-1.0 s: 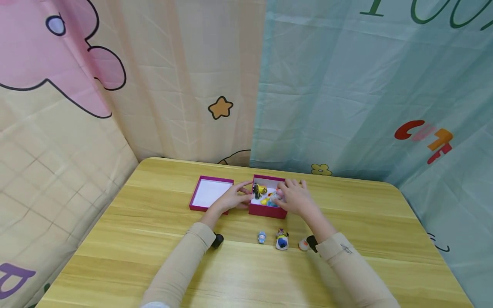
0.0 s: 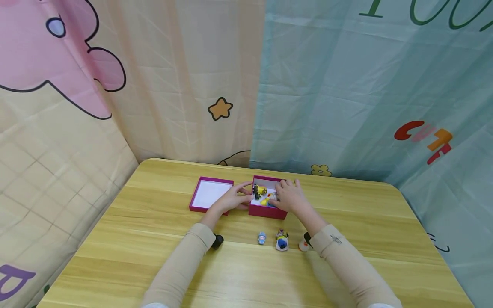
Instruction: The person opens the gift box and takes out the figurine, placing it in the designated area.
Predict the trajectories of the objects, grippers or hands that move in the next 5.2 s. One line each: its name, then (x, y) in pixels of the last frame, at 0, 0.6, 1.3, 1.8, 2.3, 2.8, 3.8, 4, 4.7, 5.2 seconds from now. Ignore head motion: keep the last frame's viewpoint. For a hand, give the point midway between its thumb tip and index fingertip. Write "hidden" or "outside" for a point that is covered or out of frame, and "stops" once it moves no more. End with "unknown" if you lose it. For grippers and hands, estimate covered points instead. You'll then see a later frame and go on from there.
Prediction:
yellow Pikachu figurine with white hood: (269, 201) (268, 201) (269, 201) (269, 199) (268, 197) (267, 192) (269, 195) (268, 199) (263, 225) (259, 244)
right hand: (271, 195) (272, 197) (271, 197) (269, 197) (268, 193) (270, 189) (273, 192) (273, 197) (266, 221) (262, 239)

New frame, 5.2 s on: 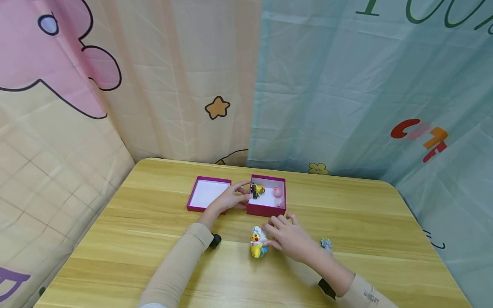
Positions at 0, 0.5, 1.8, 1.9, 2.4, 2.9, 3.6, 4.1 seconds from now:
yellow Pikachu figurine with white hood: (258, 243) (256, 258) (254, 262) (255, 262) (256, 262) (256, 262) (254, 262) (248, 265)
right hand: (260, 238) (257, 252) (256, 258) (258, 257) (261, 258) (261, 258) (261, 257) (256, 257)

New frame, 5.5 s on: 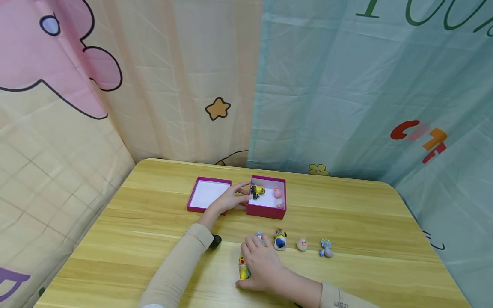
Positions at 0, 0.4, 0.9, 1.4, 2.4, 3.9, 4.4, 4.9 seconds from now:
yellow Pikachu figurine with white hood: (243, 268) (243, 266) (254, 263) (259, 265) stops
right hand: (237, 269) (239, 267) (250, 263) (257, 265) (255, 264) stops

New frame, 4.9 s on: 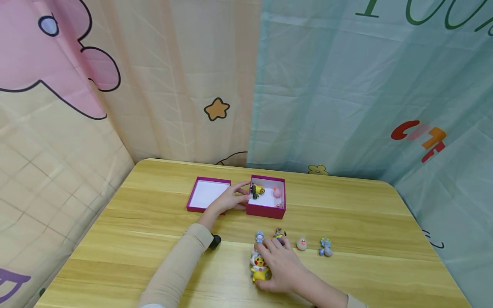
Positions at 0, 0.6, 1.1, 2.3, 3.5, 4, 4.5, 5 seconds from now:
right hand: (253, 267) (260, 220) (259, 192) (255, 190) (257, 187) (257, 187) stops

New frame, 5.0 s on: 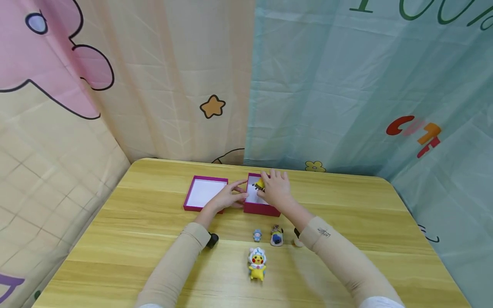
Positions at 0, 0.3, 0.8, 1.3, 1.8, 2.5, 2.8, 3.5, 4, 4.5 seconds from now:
yellow and brown figurine: (260, 185) (262, 190) (269, 208) (274, 231) (278, 253) (281, 266) stops
right hand: (258, 184) (259, 188) (268, 209) (273, 231) (276, 254) (278, 267) (279, 269) (278, 271) (276, 267) (278, 226)

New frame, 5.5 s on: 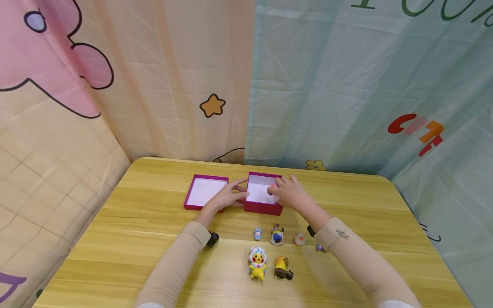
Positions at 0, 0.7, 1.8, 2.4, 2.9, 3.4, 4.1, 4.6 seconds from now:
small pink and green figurine: (276, 201) (276, 201) (269, 200) (268, 200) (266, 197) (267, 190) (276, 197) (287, 213)
right hand: (272, 200) (272, 198) (271, 199) (269, 198) (264, 198) (264, 191) (274, 198) (286, 212)

